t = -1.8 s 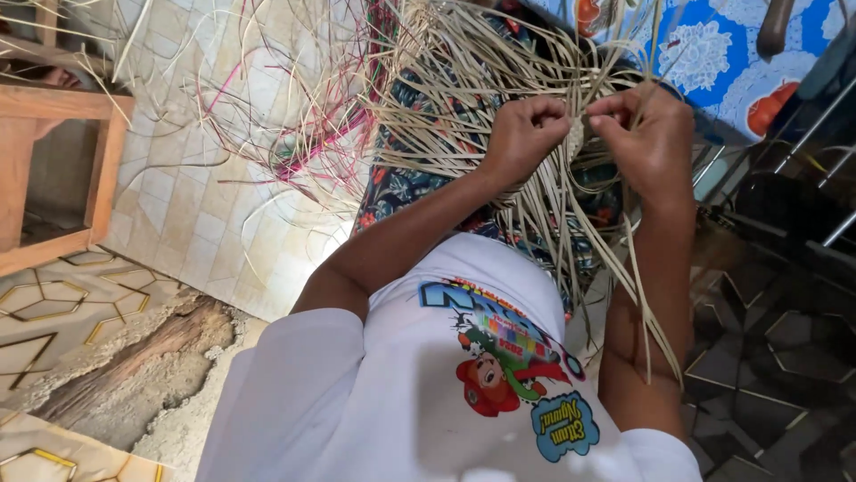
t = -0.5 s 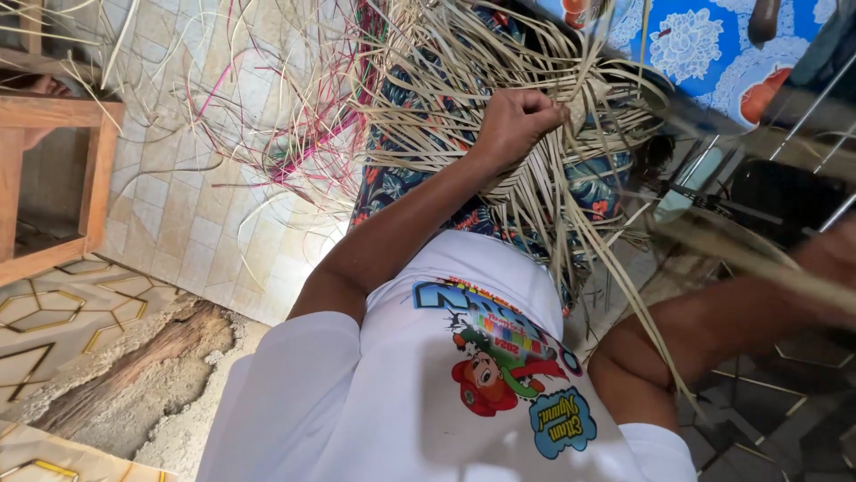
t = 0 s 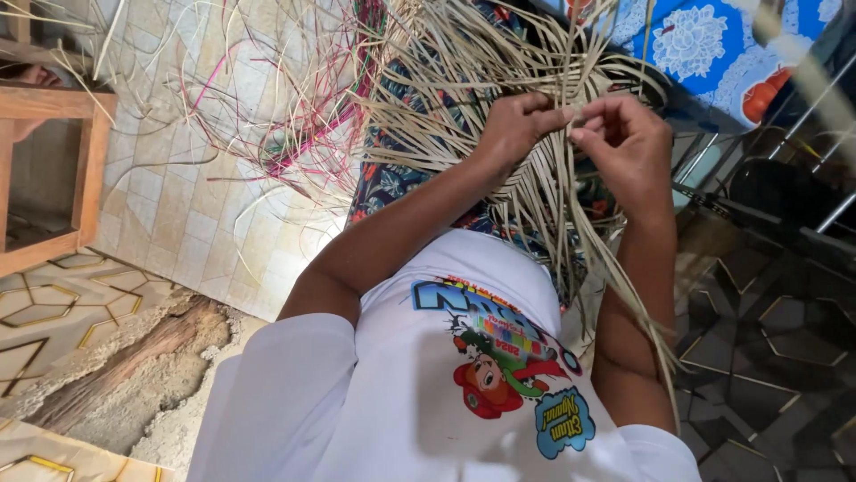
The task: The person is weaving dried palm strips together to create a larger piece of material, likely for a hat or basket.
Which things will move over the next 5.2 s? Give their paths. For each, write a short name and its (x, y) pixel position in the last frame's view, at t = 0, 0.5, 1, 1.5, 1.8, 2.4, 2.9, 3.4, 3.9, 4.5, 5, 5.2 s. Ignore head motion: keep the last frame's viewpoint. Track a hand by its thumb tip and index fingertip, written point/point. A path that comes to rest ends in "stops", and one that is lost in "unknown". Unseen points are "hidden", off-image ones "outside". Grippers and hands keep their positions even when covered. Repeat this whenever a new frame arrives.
partly woven palm strip piece: (538, 141) (540, 138) (544, 125) (541, 129) (537, 134) (527, 123) (530, 131) (528, 132) (519, 135) (515, 136) (520, 147) (520, 146)
left hand: (575, 108)/(563, 124) (573, 112)/(563, 109) (569, 104)/(555, 127) (577, 112)/(561, 133) (555, 97)/(553, 126) (543, 121)/(533, 119) (554, 110)/(552, 112) (547, 119)/(546, 120) (541, 121)/(545, 122) (544, 118)/(547, 128) (543, 126)/(550, 128) (548, 129)/(553, 127)
right hand: (570, 134)/(576, 115) (572, 111)/(575, 109) (450, 163)/(459, 161) (409, 280)/(399, 276) (566, 119)/(594, 160) (545, 115)/(558, 168) (557, 132)/(558, 182) (551, 138)/(554, 182) (552, 133)/(556, 152) (540, 104)/(537, 92) (546, 155)/(545, 159) (570, 157)/(583, 177)

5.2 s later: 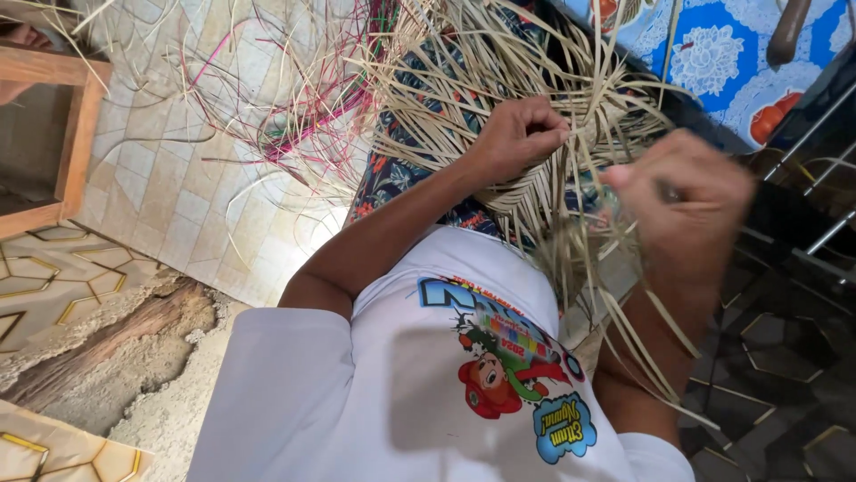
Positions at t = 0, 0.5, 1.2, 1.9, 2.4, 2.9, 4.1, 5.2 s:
partly woven palm strip piece: (538, 147) (541, 143) (545, 140) (549, 147) (553, 141) stops
left hand: (566, 132)/(571, 130) (568, 135)/(573, 135) (567, 127)/(575, 132) (576, 121)/(572, 135) (574, 128)/(572, 139) (573, 116)/(574, 128) (587, 117)/(582, 130) (587, 117)/(581, 107)
right hand: (592, 161)/(604, 183) (579, 157)/(579, 163) (578, 106)/(583, 97) (634, 131)/(636, 153) (596, 104)/(592, 117) (600, 103)/(605, 98) (781, 156)/(789, 215) (589, 121)/(587, 110)

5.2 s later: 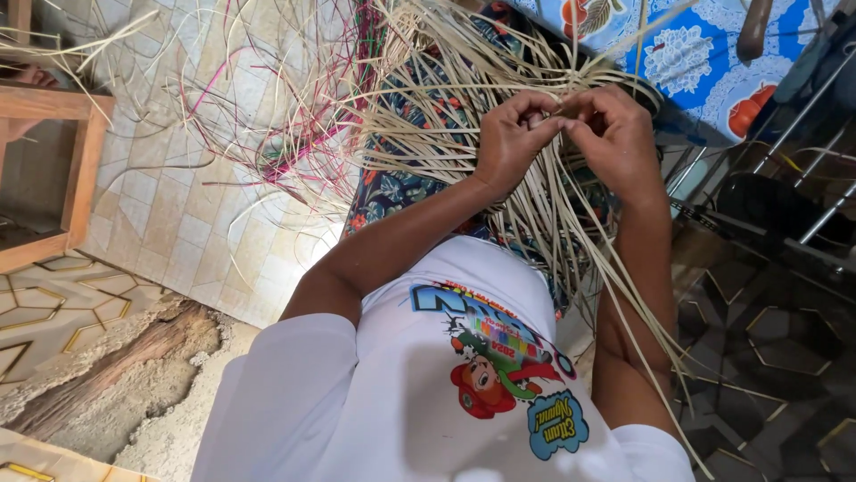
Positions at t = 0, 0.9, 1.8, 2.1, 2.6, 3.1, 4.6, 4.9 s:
partly woven palm strip piece: (538, 141) (544, 137) (534, 137) (530, 144) (524, 145) stops
left hand: (565, 119)/(559, 110) (574, 113)/(562, 135) (542, 94)/(529, 106) (557, 109)/(553, 124) (543, 113)/(542, 122) (536, 124)/(535, 137) (545, 132)/(548, 133) (547, 126)/(546, 140)
right hand: (567, 123)/(564, 113) (382, 223)/(399, 223) (558, 121)/(593, 152) (555, 113)/(574, 150) (567, 113)/(569, 119) (552, 68)/(547, 74) (560, 143)/(560, 153) (552, 103)/(548, 119)

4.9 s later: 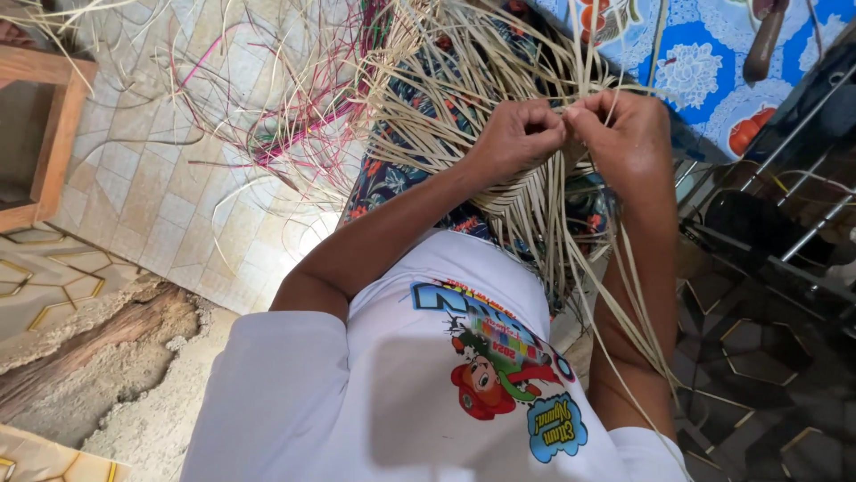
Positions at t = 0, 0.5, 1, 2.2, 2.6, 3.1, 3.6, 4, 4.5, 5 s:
partly woven palm strip piece: (535, 154) (536, 150) (538, 152) (544, 148) (547, 147) (548, 144) (551, 141) (550, 156) (569, 123) (565, 119)
left hand: (564, 133)/(561, 147) (559, 127)/(564, 129) (559, 125)/(560, 140) (579, 125)/(573, 143) (579, 117)/(579, 128) (573, 119)/(568, 133) (587, 116)/(583, 127) (595, 140)/(579, 147) (622, 179)/(611, 179) (624, 141)/(609, 148)
right hand: (572, 110)/(567, 126) (571, 107)/(574, 101) (569, 150)/(573, 162) (589, 102)/(582, 119) (597, 111)/(602, 99) (594, 92)/(601, 88) (631, 194)/(634, 210) (551, 181)/(562, 185) (566, 164)/(600, 130) (575, 200)/(623, 169)

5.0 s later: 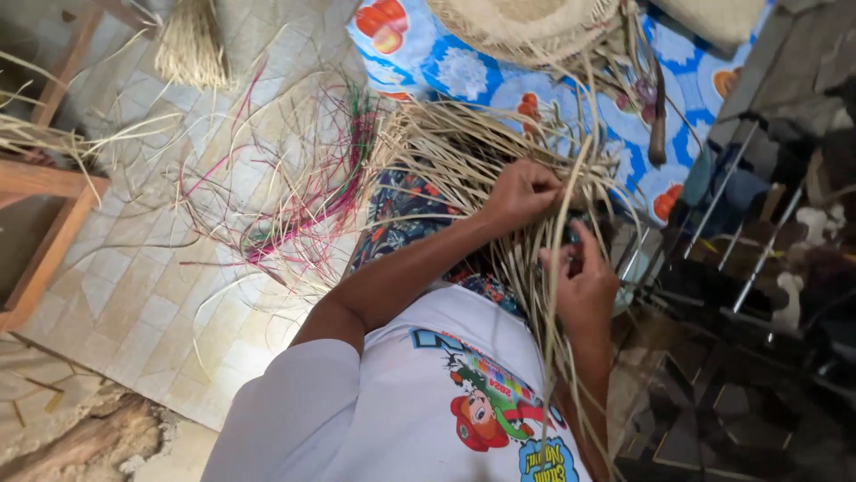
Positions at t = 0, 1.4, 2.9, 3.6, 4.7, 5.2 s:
partly woven palm strip piece: (524, 187) (519, 187) (540, 162) (545, 160) (545, 163) (552, 158)
left hand: (571, 199)/(562, 205) (559, 203)/(551, 212) (565, 160)/(568, 155) (572, 165)/(566, 159) (561, 164)/(566, 174) (574, 172)/(560, 182)
right hand: (544, 251)/(578, 223) (696, 170)/(726, 156) (580, 178)/(572, 152) (582, 167)/(576, 151) (547, 163)/(552, 168) (431, 194)/(442, 199)

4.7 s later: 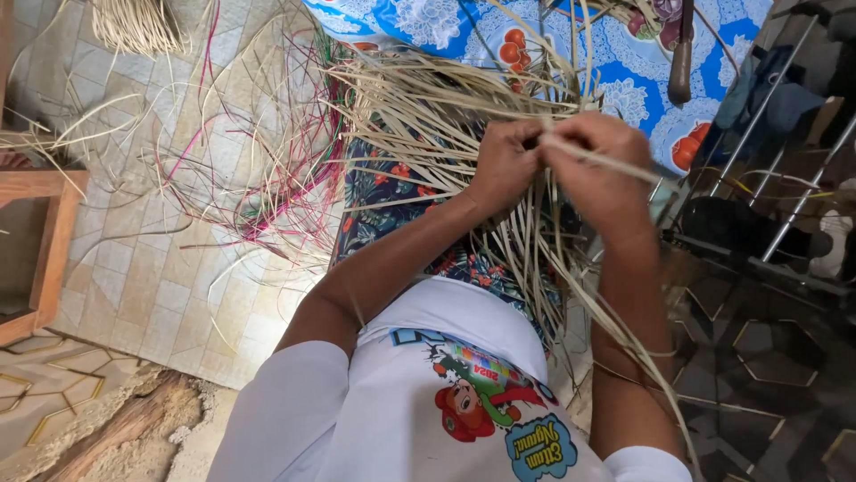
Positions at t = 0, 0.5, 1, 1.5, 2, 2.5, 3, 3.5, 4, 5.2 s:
partly woven palm strip piece: (535, 137) (540, 141) (523, 147) (524, 161) (518, 157) (509, 154) (504, 149) (506, 162) (511, 164) (520, 162)
left hand: (556, 134)/(562, 146) (570, 152)/(553, 163) (533, 139)/(546, 147) (540, 203)/(538, 199) (538, 143)/(531, 154) (531, 149)/(535, 153) (533, 148)/(520, 166) (532, 159)/(527, 169) (539, 161)/(529, 173) (542, 160)/(549, 162)
right hand: (536, 141)/(543, 147) (390, 204)/(406, 207) (554, 161)/(557, 179) (538, 165)/(549, 199) (545, 163)/(537, 170) (546, 165)/(539, 167) (540, 126)/(536, 119) (540, 190)/(544, 207) (543, 183)/(544, 199) (544, 180)/(550, 180)

